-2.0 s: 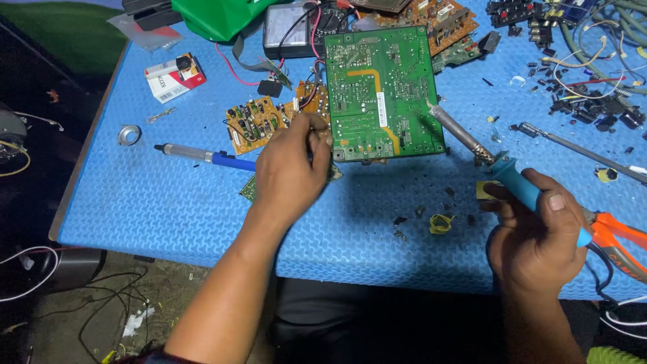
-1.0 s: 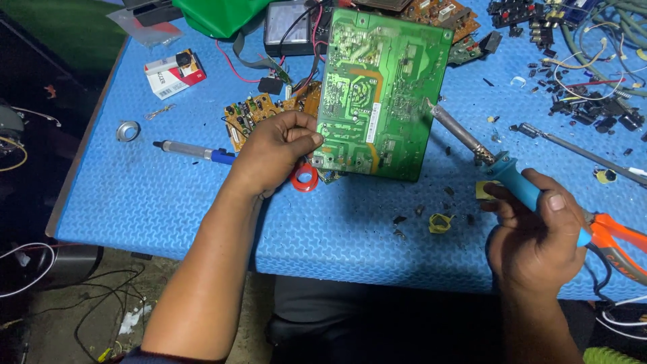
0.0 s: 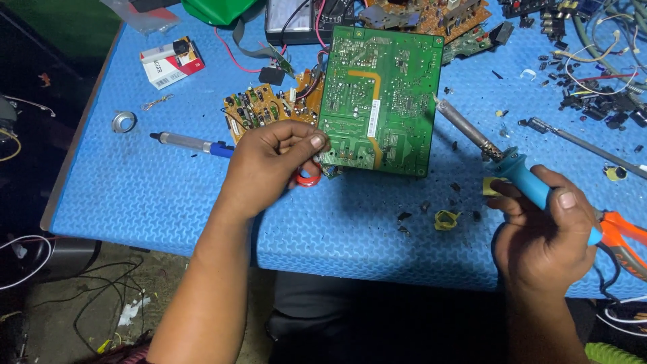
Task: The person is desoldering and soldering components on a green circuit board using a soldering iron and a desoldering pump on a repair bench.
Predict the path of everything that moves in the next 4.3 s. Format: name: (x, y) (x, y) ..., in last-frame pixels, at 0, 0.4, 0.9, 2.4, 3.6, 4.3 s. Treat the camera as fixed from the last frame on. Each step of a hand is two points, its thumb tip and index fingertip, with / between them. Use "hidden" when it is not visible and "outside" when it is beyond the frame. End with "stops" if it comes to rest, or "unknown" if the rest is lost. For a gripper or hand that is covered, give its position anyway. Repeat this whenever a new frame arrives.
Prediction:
blue-handled soldering iron: (517, 170) (505, 172) (487, 189) (486, 190) (480, 191) (481, 190)
thin solder wire: hidden hidden (356, 142) (370, 142) (368, 142) (366, 128)
left hand: (322, 139)/(324, 145) (332, 132)/(326, 131) (363, 141)/(361, 141) (374, 138)/(368, 145) (372, 138)/(366, 144) (365, 132)/(370, 128)
right hand: (562, 197)/(540, 176) (549, 196)/(527, 177) (526, 198)/(493, 185) (522, 196)/(494, 182) (515, 199)/(492, 185) (515, 197)/(491, 183)

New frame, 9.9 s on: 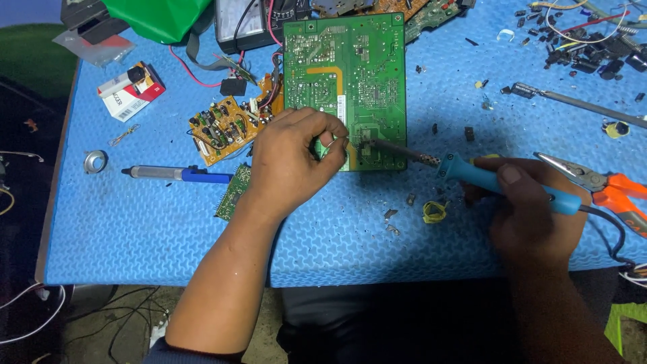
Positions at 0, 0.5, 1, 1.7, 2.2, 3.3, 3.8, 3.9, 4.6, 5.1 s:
left hand: (333, 142)/(341, 141) (334, 144)/(339, 141) (332, 144)/(331, 144) (322, 141)/(321, 150) (314, 139)/(318, 149) (327, 140)/(326, 149) (338, 142)/(331, 147) stops
right hand: (508, 174)/(477, 165) (505, 175)/(477, 166) (503, 178)/(479, 174) (512, 175)/(488, 166) (511, 178)/(493, 166) stops

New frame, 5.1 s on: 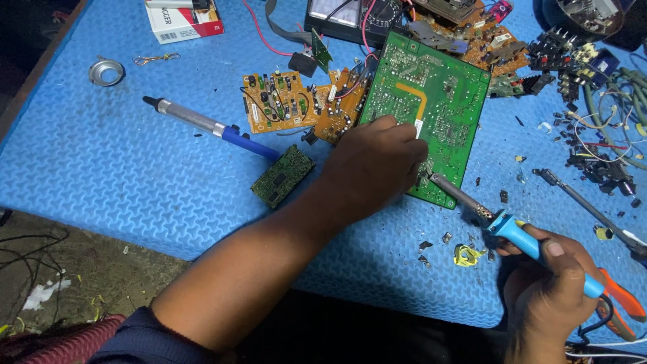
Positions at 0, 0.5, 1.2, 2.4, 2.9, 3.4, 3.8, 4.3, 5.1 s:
left hand: (407, 157)/(404, 164) (408, 152)/(405, 158) (399, 158)/(399, 158) (402, 160)/(403, 159) (401, 158)/(402, 161) (399, 160)/(401, 161) (399, 158)/(400, 162) (398, 159)/(399, 160) (387, 146)/(405, 134)

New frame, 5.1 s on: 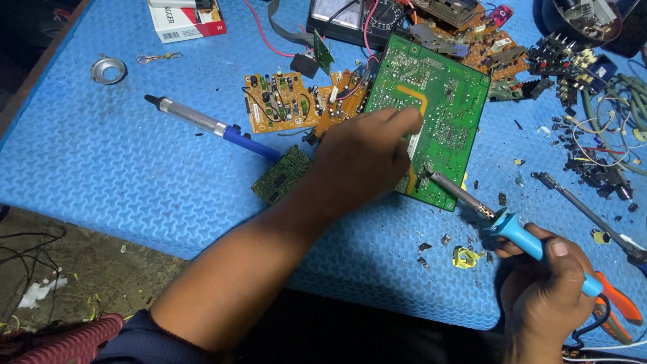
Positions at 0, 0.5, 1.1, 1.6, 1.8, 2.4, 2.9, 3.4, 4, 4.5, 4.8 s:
large green circuit board: (421, 121) (421, 121) (420, 122) (418, 130) (417, 132) stops
blue-handled soldering iron: (511, 229) (517, 230) (519, 231) (527, 229) (529, 230) (530, 255) (521, 262) (511, 261) (507, 258) (505, 261) (504, 263)
left hand: (387, 148)/(405, 136) (369, 124)/(366, 129) (376, 119)/(360, 129) (384, 149)/(364, 153) (379, 156)/(359, 161) (371, 165)/(386, 167) (405, 151)/(407, 161) (409, 157)/(404, 168) (422, 159)/(418, 166) stops
right hand: (554, 247)/(530, 229) (564, 251)/(534, 231) (566, 251)/(536, 231) (575, 250)/(545, 232) (579, 253)/(560, 227) (565, 291)/(553, 261) (555, 303)/(550, 270) (539, 300)/(544, 274) (535, 298)/(536, 270) (531, 295)/(537, 271) (528, 294)/(534, 271)

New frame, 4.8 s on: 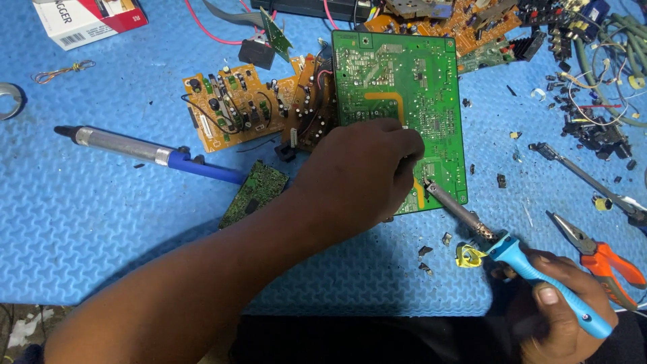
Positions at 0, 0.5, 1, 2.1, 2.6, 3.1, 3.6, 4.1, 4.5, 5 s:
blue-handled soldering iron: (511, 254) (507, 254) (507, 253) (506, 253) (505, 252) (506, 253) (505, 252) (503, 248) (499, 247) (499, 236)
thin solder wire: hidden hidden hidden hidden hidden hidden hidden (404, 156) (378, 172) (378, 172)
left hand: (413, 160)/(413, 164) (411, 158)/(414, 163) (413, 159)/(417, 160) (413, 159)/(418, 159) (413, 163)/(414, 164) (412, 162)/(414, 164) (414, 161)/(416, 164) (420, 161)/(419, 144) (236, 179)/(230, 149) (182, 173)/(202, 158)
right hand: (541, 288)/(543, 258) (541, 290)/(534, 276) (534, 287)/(538, 258) (533, 288)/(541, 260) (534, 286)/(539, 258) (533, 284)/(537, 257) (535, 284)/(539, 257) (529, 282)/(529, 255) (522, 272)/(523, 253) (528, 270)/(520, 244)

